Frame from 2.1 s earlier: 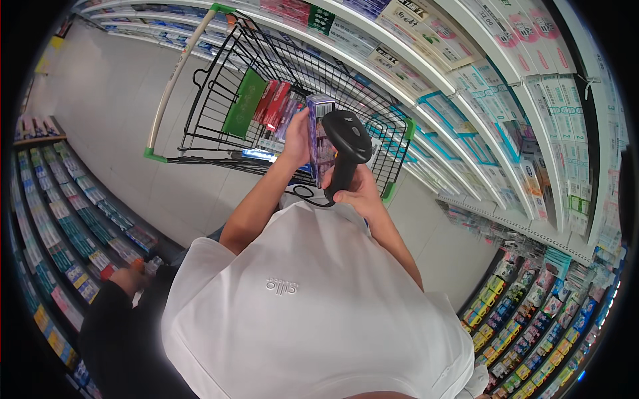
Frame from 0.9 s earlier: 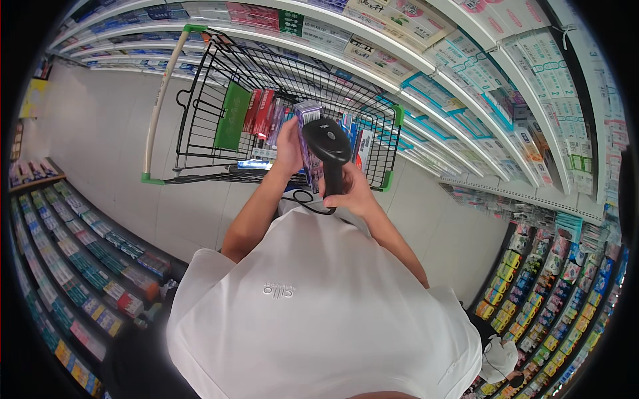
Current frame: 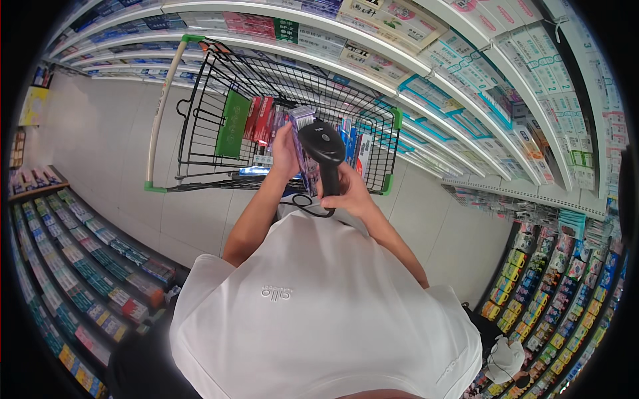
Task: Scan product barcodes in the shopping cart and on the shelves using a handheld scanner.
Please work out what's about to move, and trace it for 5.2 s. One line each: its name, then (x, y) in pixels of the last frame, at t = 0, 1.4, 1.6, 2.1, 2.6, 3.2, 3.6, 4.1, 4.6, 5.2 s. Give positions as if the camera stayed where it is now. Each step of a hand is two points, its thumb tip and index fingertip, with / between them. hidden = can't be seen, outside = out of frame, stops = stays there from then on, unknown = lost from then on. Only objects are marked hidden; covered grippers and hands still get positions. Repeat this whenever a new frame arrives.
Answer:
black handheld barcode scanner: (326, 155) (327, 156) (327, 157) (326, 158) (328, 158) (332, 158) (322, 159) (329, 157) (337, 168) (334, 174)
purple toothpaste box: (305, 150) (306, 153) (306, 153) (304, 154) (309, 157) (310, 162) (303, 161) (285, 149) (279, 133) (285, 130)
right hand: (319, 205)/(319, 167) (319, 207)/(320, 170) (320, 207)/(320, 165) (320, 207)/(320, 166) (320, 207)/(321, 172) (324, 203)/(327, 164) (320, 198)/(321, 172) (326, 183)/(329, 173) (333, 189)/(335, 181) (328, 194)/(332, 188)

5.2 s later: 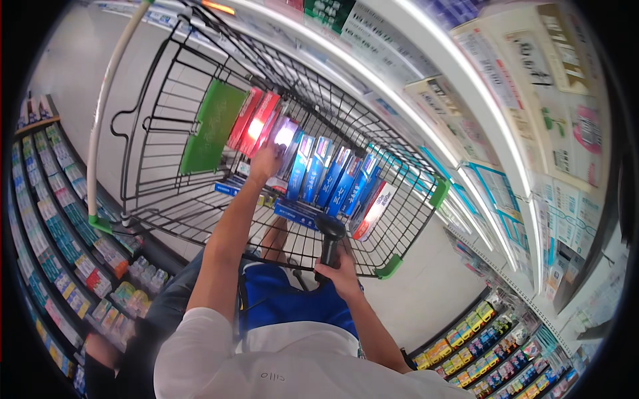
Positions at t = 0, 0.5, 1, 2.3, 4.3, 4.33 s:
black handheld barcode scanner: (330, 238) (344, 231) (367, 234) (368, 245) (365, 251) (370, 251)
purple toothpaste box: hidden outside outside outside (265, 162) (268, 170)
left hand: (281, 154)/(274, 145) (279, 191)/(274, 181) (301, 103)/(297, 66) outside (266, 193)/(289, 157) (267, 199)/(293, 164)
right hand: (316, 267)/(323, 254) (322, 262)/(332, 244) (340, 263)/(350, 244) (334, 271)/(350, 251) (333, 281)/(346, 257) (337, 281)/(350, 257)

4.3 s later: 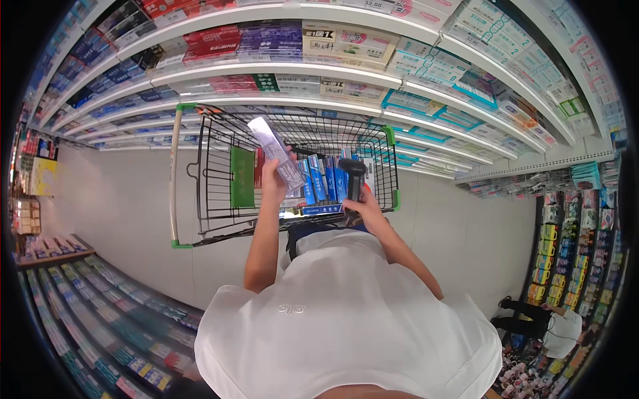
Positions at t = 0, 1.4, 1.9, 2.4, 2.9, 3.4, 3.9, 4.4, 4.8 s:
black handheld barcode scanner: (353, 177) (436, 202) (447, 198) (453, 194) (460, 193) (463, 192) (465, 185) (468, 179) (463, 175)
purple toothpaste box: (276, 154) (397, 172) (410, 179) (420, 174) (425, 182) (413, 197) (414, 198) (419, 197) (414, 196)
left hand: (279, 160)/(285, 147) (413, 193)/(401, 178) (425, 197)/(413, 185) (434, 196)/(425, 184) (438, 197)/(426, 187) (430, 200)/(414, 189) (396, 192)/(388, 192) (389, 194)/(389, 188) (384, 194)/(384, 189)
right hand: (345, 203)/(349, 192) (435, 239)/(431, 206) (445, 236)/(442, 209) (451, 231)/(449, 201) (453, 230)/(453, 204) (446, 220)/(449, 206) (445, 209)/(449, 196) (448, 200)/(453, 187) (443, 197)/(448, 184)

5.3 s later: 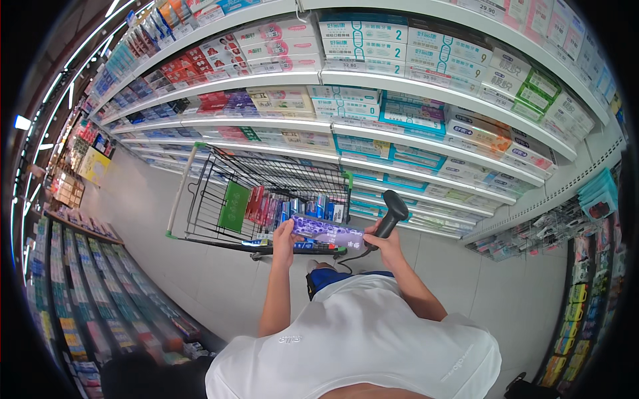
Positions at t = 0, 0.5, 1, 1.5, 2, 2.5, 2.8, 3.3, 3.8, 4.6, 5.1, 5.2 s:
left hand: (290, 219)/(296, 221) (291, 224)/(298, 226) (289, 227)/(297, 228) (290, 226)/(297, 227) (289, 227)/(296, 224) (288, 232)/(293, 225) (289, 233)/(294, 226) (291, 231)/(297, 223) (292, 230)/(297, 223) (298, 235)/(301, 220) (310, 233)/(317, 217) (313, 235)/(321, 219)

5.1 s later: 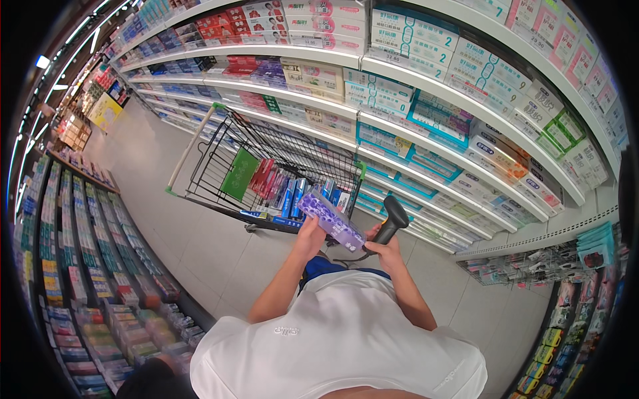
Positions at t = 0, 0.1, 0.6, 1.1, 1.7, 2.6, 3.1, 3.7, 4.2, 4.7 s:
black handheld barcode scanner: (393, 218) (392, 220) (390, 216) (384, 220) (358, 230) (347, 238) (341, 236) (321, 225) (309, 197) (311, 205)
purple toothpaste box: (332, 219) (331, 220) (331, 218) (319, 228) (323, 234) (326, 235) (322, 236) (299, 227) (278, 210) (277, 184)
left hand: (316, 216)/(325, 201) (319, 218)/(329, 204) (319, 212)/(330, 200) (297, 209)/(322, 207) (302, 209)/(327, 213) (311, 212)/(334, 210) (309, 213)/(332, 212) (288, 206)/(310, 207) (286, 209)/(283, 208) (285, 204)/(276, 199)
right hand: (367, 245)/(375, 228) (366, 245)/(374, 229) (364, 243)/(371, 227) (360, 246)/(366, 229) (342, 266)/(345, 243) (338, 275)/(344, 266) (335, 273)/(336, 259) (317, 260)/(320, 247) (298, 224)/(304, 216) (296, 225)/(304, 221)

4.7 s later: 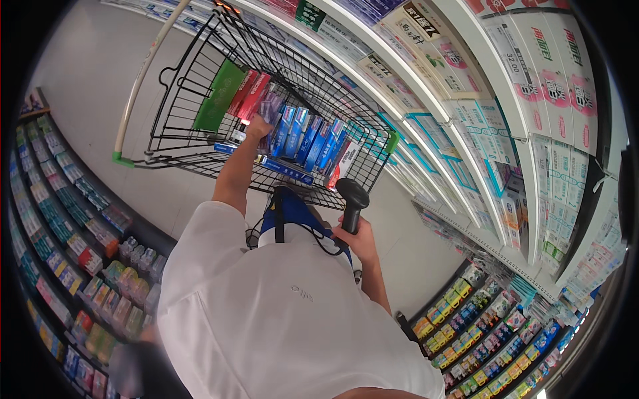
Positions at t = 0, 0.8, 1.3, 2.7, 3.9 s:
black handheld barcode scanner: (351, 202) (342, 196) (339, 196) (375, 185) (382, 198)
left hand: (270, 128)/(255, 117) (270, 137)/(252, 128) (264, 133)/(255, 131) (313, 200)/(312, 192) (410, 43)/(443, 25)
right hand: (335, 229)/(340, 221) (322, 222)/(331, 217) (322, 223)/(331, 218) (359, 208)/(358, 199) (366, 216)/(364, 206)

